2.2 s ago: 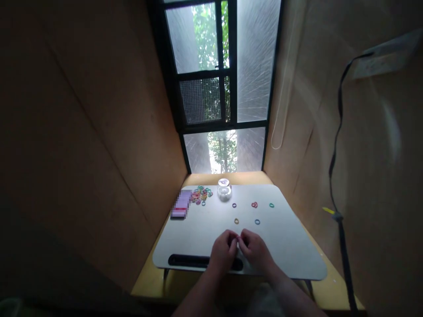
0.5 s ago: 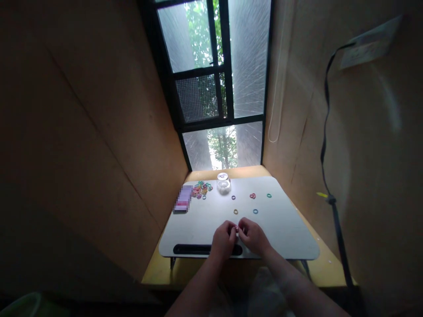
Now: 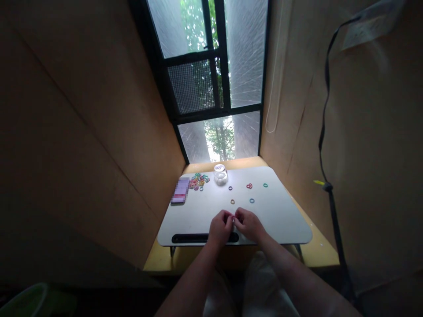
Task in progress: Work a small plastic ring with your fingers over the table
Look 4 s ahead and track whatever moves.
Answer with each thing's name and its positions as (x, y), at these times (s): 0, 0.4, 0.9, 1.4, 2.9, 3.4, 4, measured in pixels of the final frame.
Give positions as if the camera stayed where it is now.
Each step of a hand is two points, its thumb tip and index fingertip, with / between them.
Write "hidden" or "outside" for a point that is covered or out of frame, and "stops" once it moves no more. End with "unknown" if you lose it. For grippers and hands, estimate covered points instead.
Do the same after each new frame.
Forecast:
pink plastic ring: (233, 218) (234, 218) (234, 218) (233, 215) (269, 203) stops
left hand: (231, 216)/(232, 219) (232, 217)/(233, 220) (232, 217)/(232, 219) (232, 215)/(231, 216) (265, 196)/(265, 196) (207, 197)/(208, 194) (212, 200)/(208, 192)

